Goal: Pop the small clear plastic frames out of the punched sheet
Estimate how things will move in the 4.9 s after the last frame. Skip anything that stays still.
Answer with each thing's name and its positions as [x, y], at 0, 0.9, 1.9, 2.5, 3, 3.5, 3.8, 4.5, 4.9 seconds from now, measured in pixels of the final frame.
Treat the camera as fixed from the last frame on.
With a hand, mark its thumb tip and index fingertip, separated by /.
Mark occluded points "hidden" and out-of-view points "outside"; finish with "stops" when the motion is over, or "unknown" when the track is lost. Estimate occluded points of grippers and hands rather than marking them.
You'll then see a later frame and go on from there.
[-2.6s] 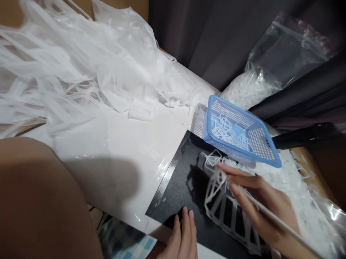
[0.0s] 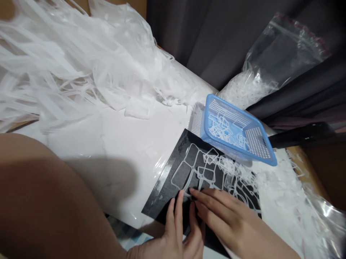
long white-handled craft tool: hidden [295, 218] hidden [240, 233] [225, 241] [292, 223] [318, 219] [262, 238] [272, 231]
punched clear plastic sheet of frames: [216, 189] [221, 201] [220, 192] [220, 189] [221, 190] [223, 200] [223, 200] [218, 191] [221, 193]
left hand: [192, 252]/[198, 225] [190, 252]/[203, 224] [195, 237]/[199, 220] [194, 252]/[204, 221] [201, 240]/[202, 215] [192, 254]/[202, 219] [196, 253]/[208, 219] [195, 250]/[204, 213] [195, 248]/[203, 212]
right hand: [208, 221]/[195, 210] [255, 192]/[250, 185] [210, 229]/[201, 212] [218, 212]/[208, 210] [211, 225]/[202, 212] [270, 185]/[271, 174] [281, 188]/[283, 179] [223, 214]/[222, 220] [222, 225]/[212, 219]

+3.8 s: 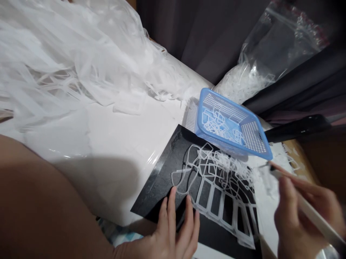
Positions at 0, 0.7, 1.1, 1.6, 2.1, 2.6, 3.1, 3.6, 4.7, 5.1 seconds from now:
long white-handled craft tool: [311, 212] [253, 234] [264, 226] [276, 218] [295, 211] [264, 226] [263, 234] [259, 236] [234, 242] [263, 236]
punched clear plastic sheet of frames: [216, 196] [212, 186] [214, 189] [216, 194] [215, 197] [207, 189] stops
left hand: [188, 250]/[200, 216] [187, 247]/[197, 209] [187, 245]/[196, 209] [185, 241]/[197, 210] [192, 246]/[200, 217] [192, 242]/[208, 215] [191, 236]/[204, 210] [195, 238]/[205, 213] [197, 241]/[198, 216] [198, 243]/[212, 232]
right hand: [274, 182]/[277, 172] [215, 210]/[214, 216] [213, 221]/[204, 216] [251, 183]/[248, 177] [253, 186]/[250, 181] [220, 212]/[217, 215] [221, 215]/[217, 216] [221, 215]/[216, 217] [226, 221]/[211, 215] [223, 209]/[221, 217]

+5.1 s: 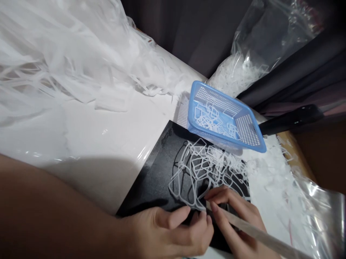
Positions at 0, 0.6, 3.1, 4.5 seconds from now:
long white-handled craft tool: [254, 232] [259, 228] [296, 219] hidden
punched clear plastic sheet of frames: [201, 184] [201, 184] [207, 195] [207, 190]
left hand: [189, 242]/[204, 230] [183, 256]/[196, 245] [189, 249]/[193, 233] [189, 249]/[181, 245]
right hand: [215, 207]/[212, 214] [214, 208]/[215, 218] [262, 183]/[271, 183] [220, 235]/[209, 240]

